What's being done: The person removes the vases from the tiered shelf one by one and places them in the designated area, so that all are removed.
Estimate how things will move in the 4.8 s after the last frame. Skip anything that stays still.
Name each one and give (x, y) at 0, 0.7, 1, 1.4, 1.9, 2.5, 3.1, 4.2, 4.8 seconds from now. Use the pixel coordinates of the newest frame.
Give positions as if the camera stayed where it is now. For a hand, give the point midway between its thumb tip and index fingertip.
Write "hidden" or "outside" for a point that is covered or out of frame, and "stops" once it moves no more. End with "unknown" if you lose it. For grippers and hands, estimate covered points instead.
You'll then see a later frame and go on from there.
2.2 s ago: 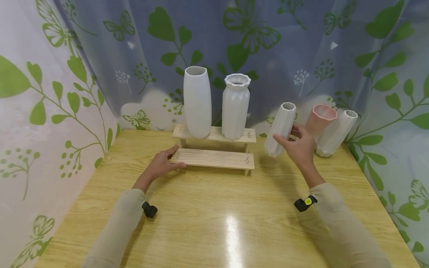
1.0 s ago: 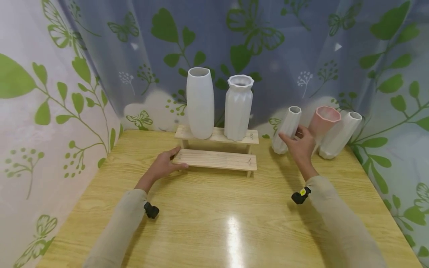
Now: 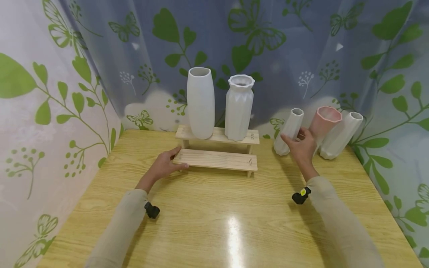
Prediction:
right hand: (285, 131) (287, 134) (291, 137) (292, 139) (287, 130) (269, 117) (254, 111) (239, 109) (238, 109)

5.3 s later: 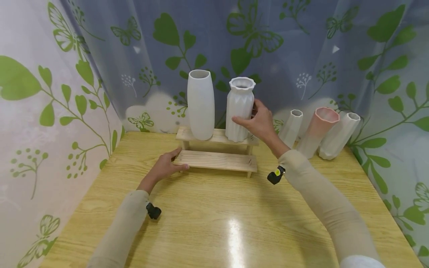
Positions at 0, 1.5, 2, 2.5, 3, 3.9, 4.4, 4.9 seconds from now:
white ribbed vase with flared rim: (239, 110) (273, 118) (283, 127) (295, 135) (309, 141) (330, 149) (336, 151) (337, 152)
right hand: (239, 111) (271, 119) (280, 127) (292, 135) (306, 141) (326, 148) (332, 150) (332, 150)

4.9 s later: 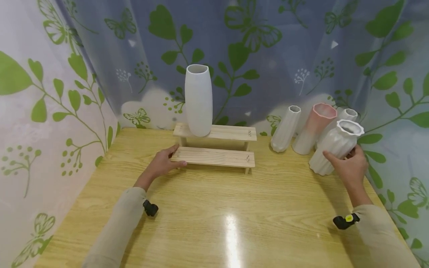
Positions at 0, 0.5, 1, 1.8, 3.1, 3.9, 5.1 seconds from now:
right hand: (329, 146) (329, 146) (335, 145) (348, 141) (296, 131) (260, 124) (221, 109)

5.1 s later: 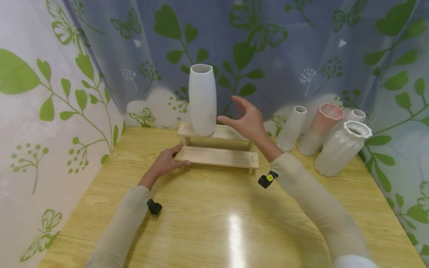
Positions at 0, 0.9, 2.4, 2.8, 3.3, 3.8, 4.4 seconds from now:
tall smooth white vase: (202, 100) (203, 100) (207, 99) (214, 96) (228, 95) (239, 96) (253, 101)
right hand: (225, 108) (210, 104) (208, 104) (215, 101) (227, 101) (237, 103) (251, 108)

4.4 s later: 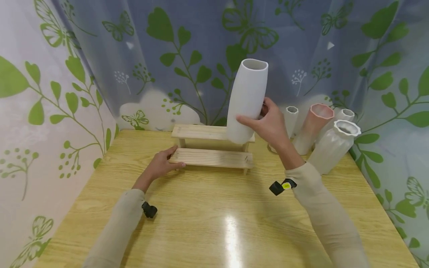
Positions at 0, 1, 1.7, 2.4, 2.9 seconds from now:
tall smooth white vase: (247, 102) (274, 116) (285, 129) (294, 136) (297, 140)
right hand: (244, 109) (269, 121) (279, 132) (288, 138) (291, 142)

